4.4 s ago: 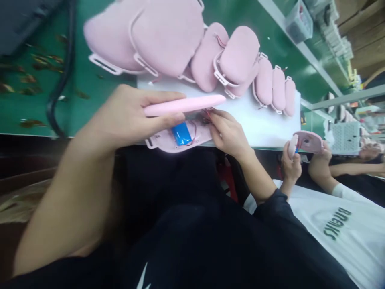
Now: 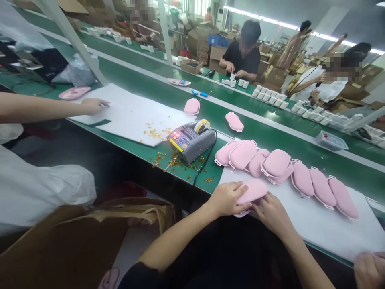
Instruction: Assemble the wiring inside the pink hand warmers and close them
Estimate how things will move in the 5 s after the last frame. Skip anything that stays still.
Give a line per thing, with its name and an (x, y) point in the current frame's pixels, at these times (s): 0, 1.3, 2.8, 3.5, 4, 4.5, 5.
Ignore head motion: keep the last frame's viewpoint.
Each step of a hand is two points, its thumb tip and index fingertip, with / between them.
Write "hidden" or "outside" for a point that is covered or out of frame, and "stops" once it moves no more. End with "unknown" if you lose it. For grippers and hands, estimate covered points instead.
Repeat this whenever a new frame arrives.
pink hand warmer: (250, 194) hidden (374, 260) stops
pink hand warmer: (235, 121) hidden (233, 182) (230, 169) (236, 174) (234, 183) (234, 183)

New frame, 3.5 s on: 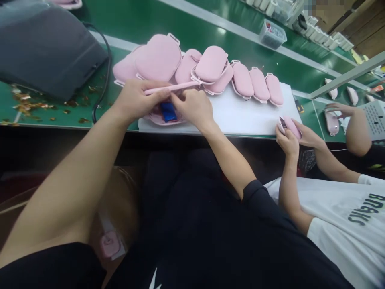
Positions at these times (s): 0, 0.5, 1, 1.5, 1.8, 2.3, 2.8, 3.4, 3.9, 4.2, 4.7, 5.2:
pink hand warmer: (170, 102) (178, 105) (180, 115) (179, 115) (181, 113) (184, 111) (184, 111) (185, 112) (186, 112) (186, 111) (188, 112) (184, 114)
left hand: (168, 90)/(169, 91) (173, 92)/(171, 86) (171, 102)/(170, 91) (169, 96)/(169, 90) (169, 96)/(170, 91) (171, 96)/(172, 91) (171, 98)/(173, 91) (173, 98)/(174, 93) (173, 97)/(175, 91) (173, 97)/(175, 92) (173, 96)/(175, 93) (174, 100)/(174, 95)
right hand: (165, 93)/(181, 104) (196, 101)/(196, 103) (194, 106)/(190, 104) (189, 101)/(189, 105) (186, 105)/(191, 110) (183, 97)/(193, 105) (190, 106)/(191, 107) (192, 107)/(191, 109) (189, 104)/(193, 108) (190, 107)/(193, 109) (195, 106)/(189, 110) (189, 108)/(191, 110)

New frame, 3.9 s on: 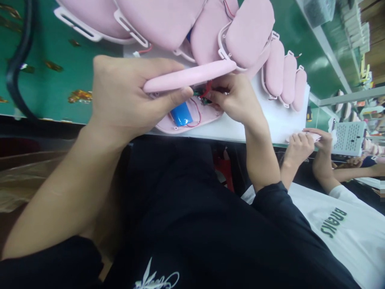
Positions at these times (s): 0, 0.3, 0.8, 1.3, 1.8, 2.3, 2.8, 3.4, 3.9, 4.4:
pink hand warmer: (189, 93) (189, 93) (191, 94) (189, 98) (186, 96) (191, 100) (199, 105) (190, 102) stops
left hand: (193, 92)/(190, 73) (193, 92)/(190, 74) (195, 93)/(189, 75) (193, 96)/(186, 77) (192, 96)/(187, 79) (195, 107)/(186, 79) (194, 113)/(190, 89) (191, 107)/(184, 81) (193, 106)/(185, 80) (196, 108)/(184, 80)
right hand: (202, 93)/(206, 98) (203, 96)/(205, 99) (210, 98)/(199, 99) (204, 102)/(204, 102) (209, 98)/(210, 101) (209, 99)/(202, 101) (207, 112)/(200, 107) (212, 100)/(205, 100) (203, 104)/(200, 102) (211, 96)/(207, 98)

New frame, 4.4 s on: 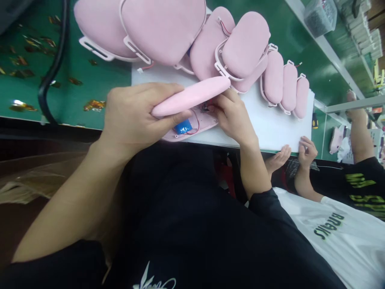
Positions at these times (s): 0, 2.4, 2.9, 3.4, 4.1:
pink hand warmer: (191, 106) hidden hidden (326, 153) (326, 153)
pink hand warmer: hidden hidden (197, 121) (186, 106) (183, 110)

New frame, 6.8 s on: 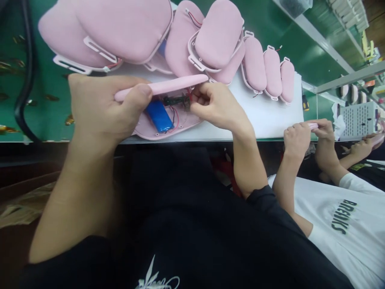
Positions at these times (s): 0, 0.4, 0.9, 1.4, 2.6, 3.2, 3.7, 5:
pink hand warmer: (165, 103) (170, 105) (175, 105) (177, 104) (300, 138) stops
pink hand warmer: (125, 26) (125, 26) (125, 26) (125, 26) (136, 19) (147, 107) (144, 103) (155, 93)
right hand: (188, 107)/(195, 111) (189, 102)/(187, 104) (195, 103)/(189, 103) (192, 99)/(187, 102) (289, 152)/(276, 152) (190, 116)/(186, 114) (161, 103)/(155, 103) (158, 113)/(155, 115)

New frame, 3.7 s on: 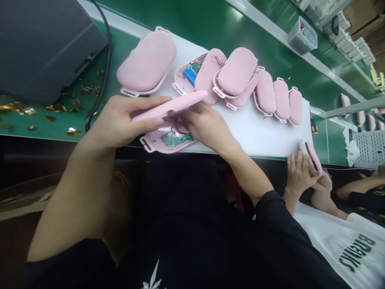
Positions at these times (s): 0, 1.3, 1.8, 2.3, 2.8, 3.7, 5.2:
pink hand warmer: (173, 119) (175, 113) (173, 114) (178, 113) (174, 114) (161, 115) (181, 114)
left hand: (172, 120)/(171, 100) (180, 109)/(186, 90) (180, 114)/(186, 91) (183, 120)/(190, 93) (183, 119)/(190, 90) (173, 113)/(186, 94) (193, 123)/(199, 101)
right hand: (184, 119)/(178, 118) (180, 127)/(177, 128) (177, 129)/(182, 127) (182, 129)/(187, 129) (182, 128)/(188, 128) (175, 131)/(184, 134) (192, 132)/(185, 128)

